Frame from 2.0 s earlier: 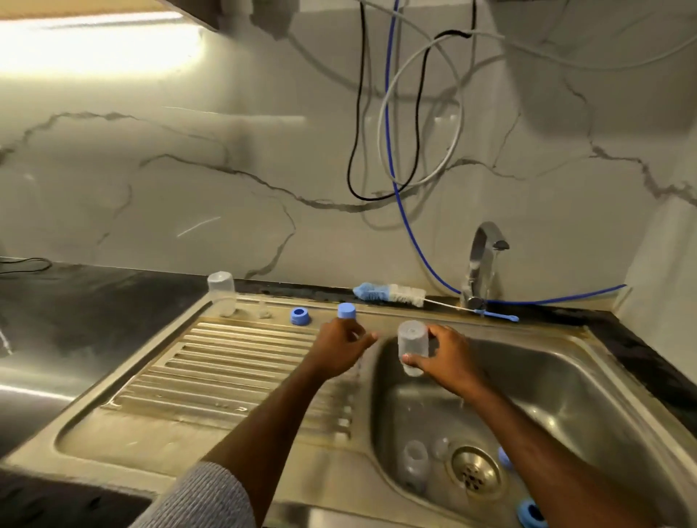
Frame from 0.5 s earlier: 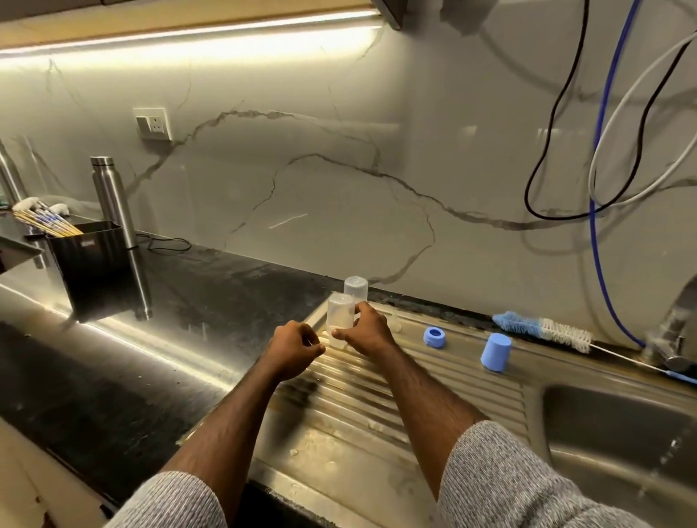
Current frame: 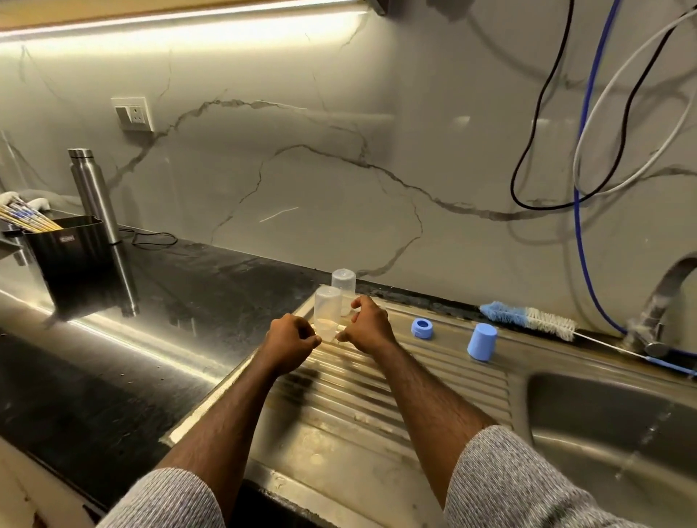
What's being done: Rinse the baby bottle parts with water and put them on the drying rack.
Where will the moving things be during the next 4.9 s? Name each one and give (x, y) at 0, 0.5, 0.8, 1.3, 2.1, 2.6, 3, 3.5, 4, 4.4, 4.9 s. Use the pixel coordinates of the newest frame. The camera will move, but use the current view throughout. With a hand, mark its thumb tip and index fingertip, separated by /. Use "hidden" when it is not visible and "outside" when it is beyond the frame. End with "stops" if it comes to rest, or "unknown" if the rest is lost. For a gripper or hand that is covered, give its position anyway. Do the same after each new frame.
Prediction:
clear bottle nipple: outside outside outside (639, 493) (663, 438) (667, 436) (677, 424) (661, 442) (681, 428) (688, 431) (673, 429)
left hand: (319, 341)/(316, 341) (461, 367)/(454, 375) (624, 434)/(612, 436) (611, 433)/(609, 443) (652, 449)/(640, 428) (660, 443)/(660, 438) (646, 425)/(651, 437) (625, 440)/(643, 441) (657, 441)/(666, 430) (670, 437)/(682, 436) (655, 438)/(656, 447)
right hand: (336, 336)/(351, 307) (508, 395)/(512, 381) (661, 473)/(651, 456) outside/(591, 497) (658, 437)/(649, 431) (646, 438)/(635, 436) (644, 431)/(644, 413) (632, 437)/(633, 428) (644, 422)/(649, 415) (661, 413)/(651, 421) (658, 415)/(641, 428)

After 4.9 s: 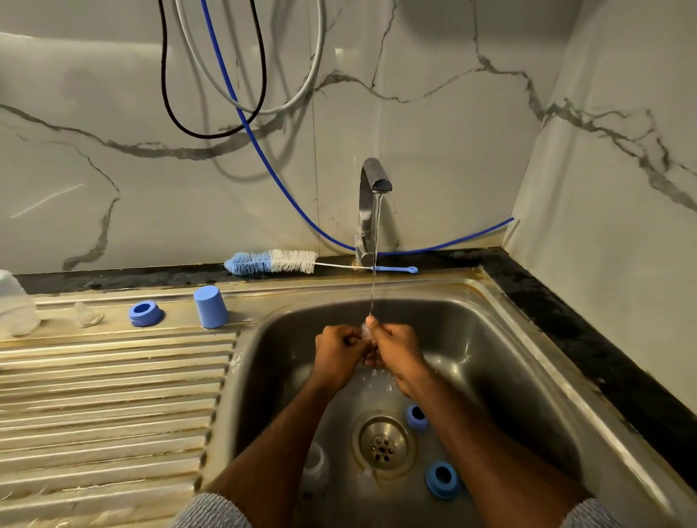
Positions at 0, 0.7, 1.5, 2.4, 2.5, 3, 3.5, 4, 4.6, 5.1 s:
clear bottle nipple: (367, 332) (373, 333) (366, 335) (374, 339) (373, 338) (368, 333) (357, 333) (362, 323) (288, 357) (60, 356)
left hand: (370, 340)/(370, 348) (374, 336)/(378, 347) (368, 335)/(374, 342) (367, 330)/(370, 341) (369, 330)/(367, 341) (372, 340)/(371, 333) (356, 332)/(360, 327) (341, 348)/(334, 325) (174, 359)/(164, 354) outside
right hand: (370, 319)/(363, 336) (380, 328)/(369, 352) (367, 327)/(359, 322) (370, 314)/(368, 332) (370, 315)/(367, 332) (368, 326)/(363, 321) (362, 327)/(356, 319) (364, 320)/(363, 316) (284, 351)/(286, 349) (50, 357)/(55, 350)

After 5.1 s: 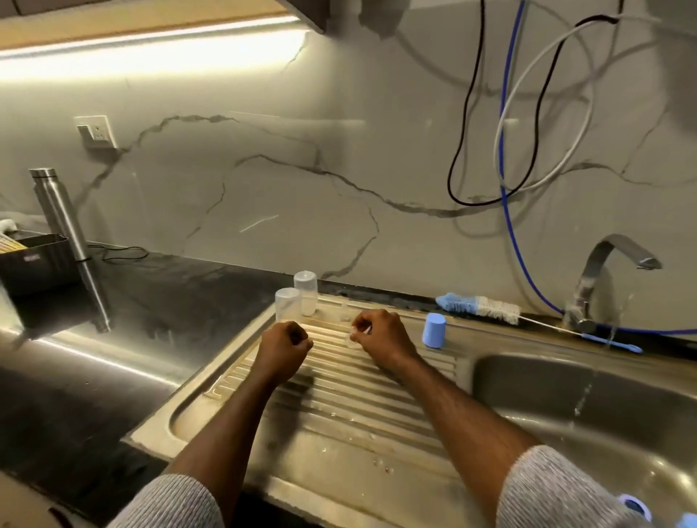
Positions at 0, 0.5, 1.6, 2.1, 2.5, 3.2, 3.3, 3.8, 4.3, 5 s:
clear bottle nipple: (355, 336) (326, 336) (331, 335) stops
blue screw ring: (634, 507) (634, 507) (634, 507) (581, 451) (576, 401) (583, 393) (594, 402) (573, 390) (579, 396) (576, 385)
left hand: (310, 343)/(306, 341) (302, 347)/(299, 345) (581, 427)/(583, 432) (556, 415)/(560, 411) (576, 414)/(575, 392) (592, 403)/(583, 392) (600, 412)/(594, 396) (578, 405)/(581, 381) (572, 389)/(585, 393) (560, 375)/(581, 385)
right hand: (349, 335)/(351, 331) (322, 333)/(326, 323) (640, 512)/(620, 477) (578, 457)/(579, 442) (579, 404)/(567, 389) (583, 381)/(584, 393) (594, 379)/(594, 393) (569, 388)/(569, 377) (576, 405)/(574, 384) (579, 382)/(572, 368)

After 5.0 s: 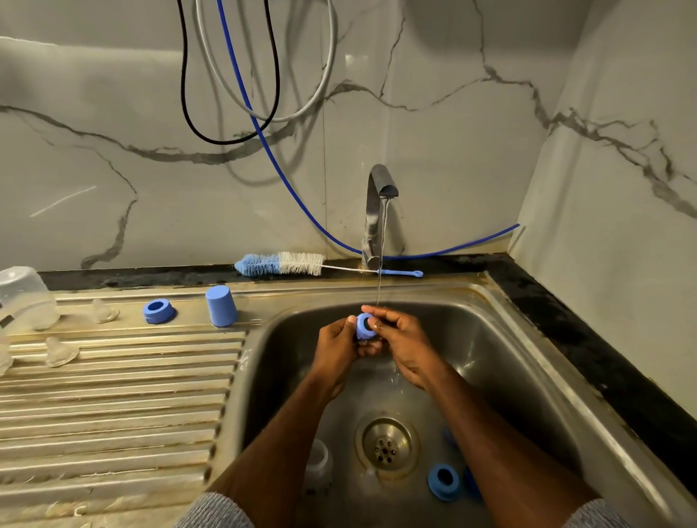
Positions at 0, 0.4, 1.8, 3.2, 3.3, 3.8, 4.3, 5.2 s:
blue screw ring: (366, 326) (379, 324) (368, 322) (372, 333) (376, 338) (380, 340) (367, 332) (382, 342)
left hand: (352, 319)/(372, 324) (383, 341)/(379, 317) (361, 314)/(373, 324) (381, 351)/(373, 327) (374, 351)/(368, 333) (370, 359)/(379, 361) (367, 344)/(371, 325) (364, 369)/(369, 376)
right hand: (368, 321)/(361, 309) (383, 315)/(379, 315) (370, 314)/(361, 314) (384, 333)/(368, 322) (387, 337)/(372, 331) (377, 352)/(380, 324) (361, 347)/(370, 322) (377, 361)/(377, 334)

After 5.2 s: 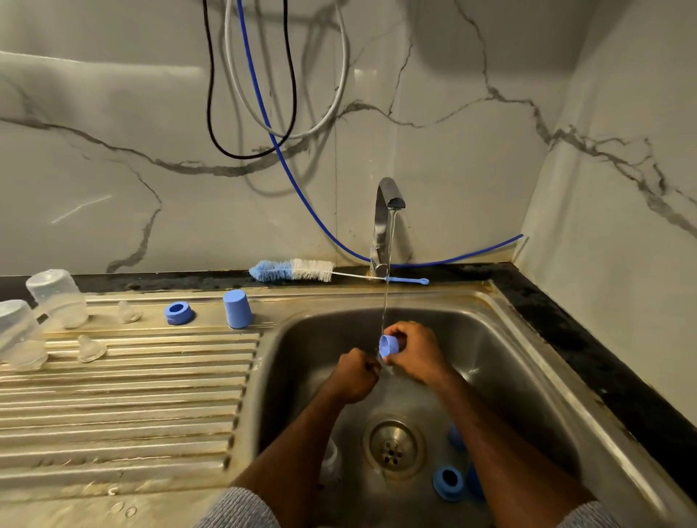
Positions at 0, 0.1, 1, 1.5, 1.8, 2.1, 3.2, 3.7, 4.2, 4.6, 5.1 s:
blue screw ring: (389, 346) (387, 351) (164, 335) (158, 341) stops
blue bottle cap: (455, 438) (455, 438) (455, 438) (455, 438) (455, 438) (455, 438) (381, 341) (387, 326) (381, 325) (381, 328) (385, 330)
left hand: (371, 372)/(376, 379) (365, 362)/(371, 366) (107, 358)/(109, 364) (127, 349)/(130, 358) (254, 327)/(250, 341) (391, 370)/(386, 377) (381, 348)/(376, 345) (378, 330)/(398, 335) (389, 346)/(382, 314) (382, 341)/(383, 321) (385, 342)/(388, 330)
right hand: (383, 364)/(384, 338) (381, 370)/(381, 348) (146, 359)/(161, 328) (155, 360)/(167, 329) (298, 354)/(289, 348) (438, 395)/(435, 380) (383, 327)/(380, 322) (380, 310)/(376, 309) (374, 325)/(376, 306) (380, 312)/(371, 312) (377, 312)/(373, 314)

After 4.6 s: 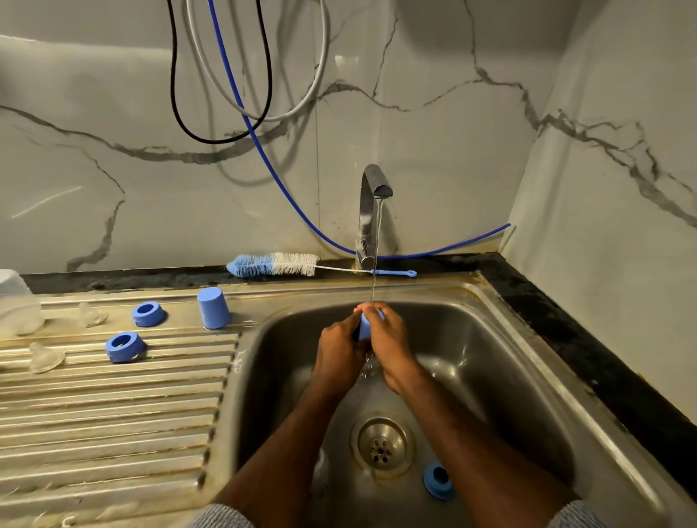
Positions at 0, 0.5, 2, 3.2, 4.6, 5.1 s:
blue bottle cap: (368, 324) (373, 326) (373, 318) (367, 334) (373, 348) (370, 352)
left hand: (369, 337)/(370, 317) (373, 338)/(376, 326) (364, 327)/(362, 319) (361, 322)/(364, 340) (339, 336)/(345, 348) (339, 353)/(347, 350)
right hand: (367, 308)/(357, 307) (363, 308)/(359, 310) (373, 305)/(377, 300) (366, 344)/(357, 321) (366, 365)/(371, 344) (366, 341)/(363, 346)

